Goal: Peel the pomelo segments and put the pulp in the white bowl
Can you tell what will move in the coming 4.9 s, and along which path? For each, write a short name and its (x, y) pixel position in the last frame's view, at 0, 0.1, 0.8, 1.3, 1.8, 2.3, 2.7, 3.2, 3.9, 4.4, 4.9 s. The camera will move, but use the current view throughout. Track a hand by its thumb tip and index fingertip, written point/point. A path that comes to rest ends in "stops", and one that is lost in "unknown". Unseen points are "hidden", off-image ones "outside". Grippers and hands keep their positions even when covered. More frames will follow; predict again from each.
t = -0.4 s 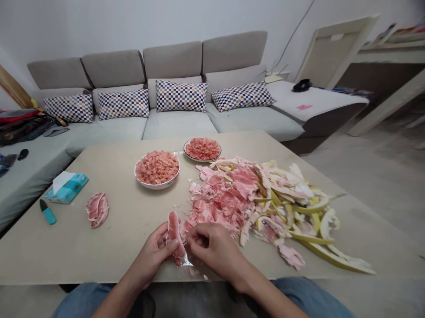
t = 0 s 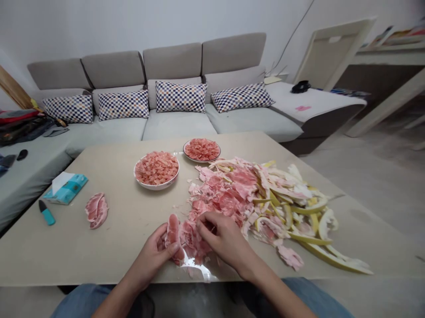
left hand: (181, 241)/(181, 225) (181, 240)/(181, 225) (183, 248)/(184, 236) (179, 245)/(183, 240) (177, 245)/(184, 240) (178, 244)/(181, 239) (175, 246)/(180, 236) (171, 237)/(174, 228) (175, 246)/(180, 234) (181, 252)/(174, 234) (173, 240)/(174, 226)
right hand: (201, 222)/(203, 233) (200, 221)/(205, 233) (185, 238)/(178, 225) (183, 238)/(181, 240) (192, 231)/(190, 234) (183, 239)/(181, 240) (184, 236)/(186, 243) (194, 227)/(185, 220) (187, 236)/(185, 237) (187, 233)/(187, 239) (184, 233)/(186, 240)

